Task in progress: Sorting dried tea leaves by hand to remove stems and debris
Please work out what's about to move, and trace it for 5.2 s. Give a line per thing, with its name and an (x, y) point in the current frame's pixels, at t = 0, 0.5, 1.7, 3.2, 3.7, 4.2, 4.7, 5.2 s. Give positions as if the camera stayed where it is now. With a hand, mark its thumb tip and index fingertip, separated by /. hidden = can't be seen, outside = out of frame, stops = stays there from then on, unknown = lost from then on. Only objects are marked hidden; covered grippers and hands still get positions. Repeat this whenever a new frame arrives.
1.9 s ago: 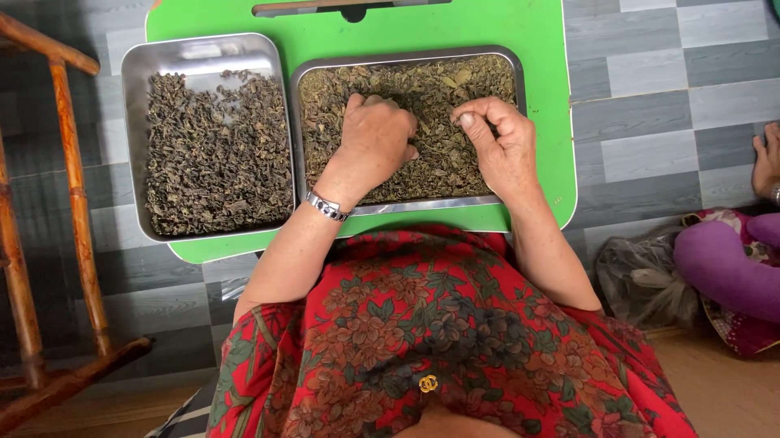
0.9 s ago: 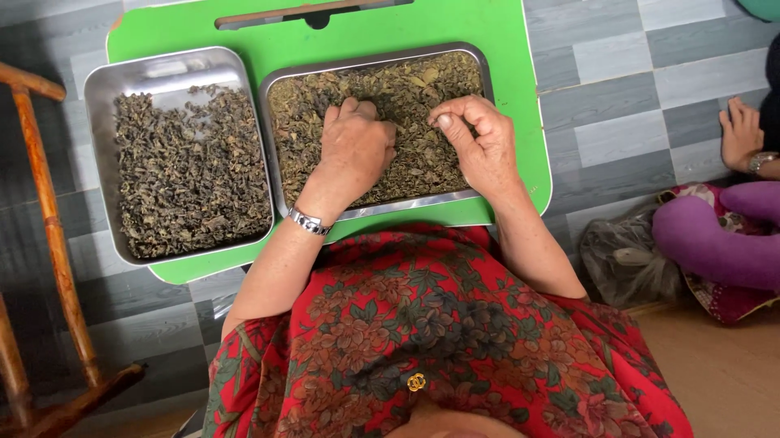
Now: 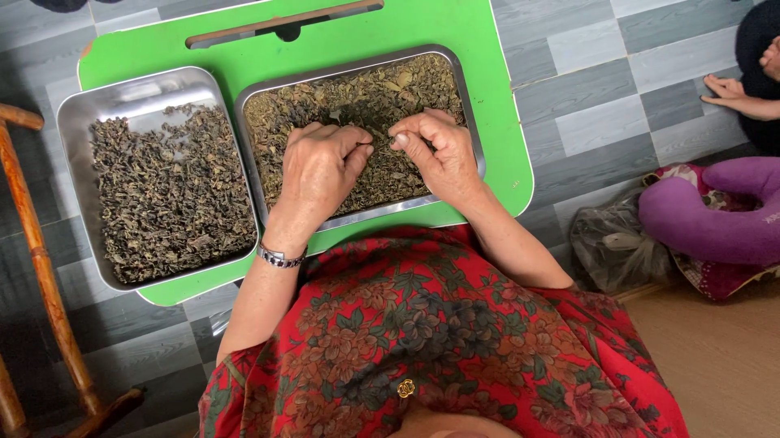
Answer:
small dried tea leaf: (390, 137) (384, 142) (381, 150) hidden hidden hidden hidden hidden
small dried tea leaf: hidden hidden hidden hidden (358, 135) (363, 147) (350, 144) (214, 156)
left hand: (362, 145)/(369, 141) (358, 139)/(378, 132) (377, 159)/(380, 150) (246, 164)/(233, 137) (321, 156)/(324, 142) (359, 152)/(363, 128) (345, 150)/(351, 137) (227, 170)/(206, 154)
right hand: (403, 131)/(394, 139) (397, 138)/(389, 141) (388, 146)/(380, 142) (352, 153)/(339, 147) (361, 133)/(360, 138) (373, 136)/(371, 141) (380, 127)/(377, 127) (380, 150)/(370, 153)

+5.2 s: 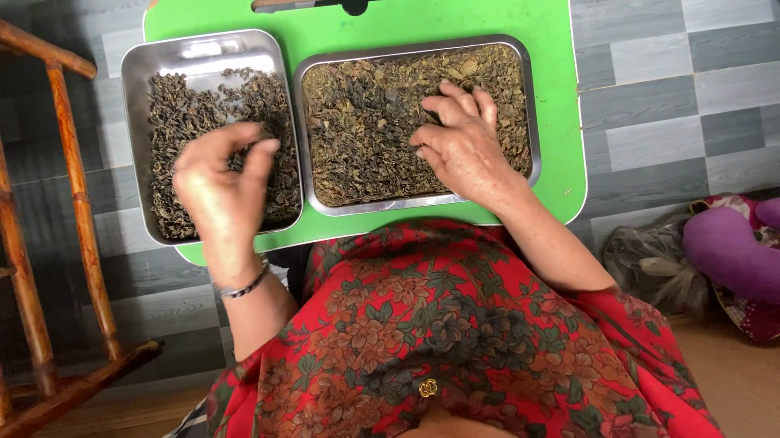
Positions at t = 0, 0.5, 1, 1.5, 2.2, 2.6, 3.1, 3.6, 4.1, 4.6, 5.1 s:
small dried tea leaf: hidden hidden hidden (441, 133) (420, 138) (406, 142) (252, 145) (256, 154) (260, 156) hidden hidden
left hand: (278, 149)/(261, 130) (272, 147)/(257, 132) (383, 140)/(389, 126) (398, 146)/(402, 135) (436, 139)/(439, 128) (399, 141)/(394, 144) (253, 142)/(242, 151) (252, 160)/(239, 153) (254, 160)/(247, 151) (249, 162)/(238, 145) (319, 130)/(314, 135)
right hand: (426, 147)/(416, 149) (422, 137)/(423, 143) (430, 147)/(431, 150) (444, 135)/(445, 134) (441, 129)/(436, 129) (417, 137)/(402, 131) (407, 135)/(399, 121) (415, 140)/(416, 141) (428, 131)/(429, 143) (433, 139)/(433, 143) (433, 142)/(430, 138)

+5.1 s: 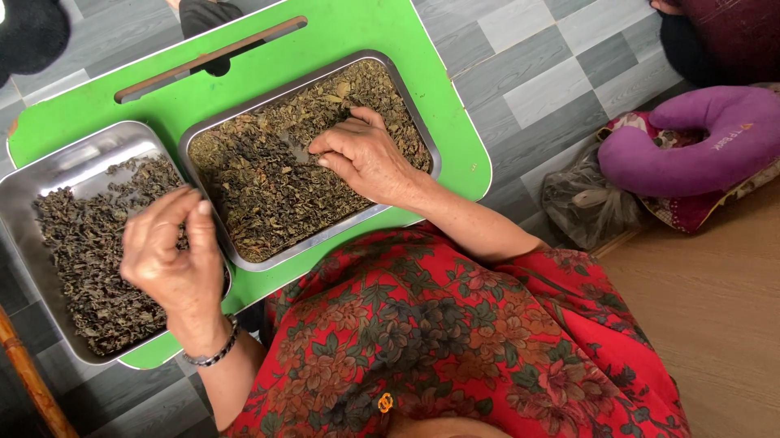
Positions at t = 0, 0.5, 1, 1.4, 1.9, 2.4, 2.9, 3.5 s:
left hand: (198, 192)/(195, 198) (276, 171)/(280, 172) (287, 173)/(289, 169) (279, 178)/(282, 173) (329, 173)/(313, 160) (323, 169)/(316, 173) (308, 170)/(310, 173) (164, 217)/(165, 221)
right hand: (324, 161)/(317, 160) (321, 155)/(316, 152) (326, 153)/(318, 143) (330, 148)/(319, 150) (324, 148)/(312, 142) (322, 154)/(309, 148) (321, 159)/(308, 149) (323, 161)/(324, 149)

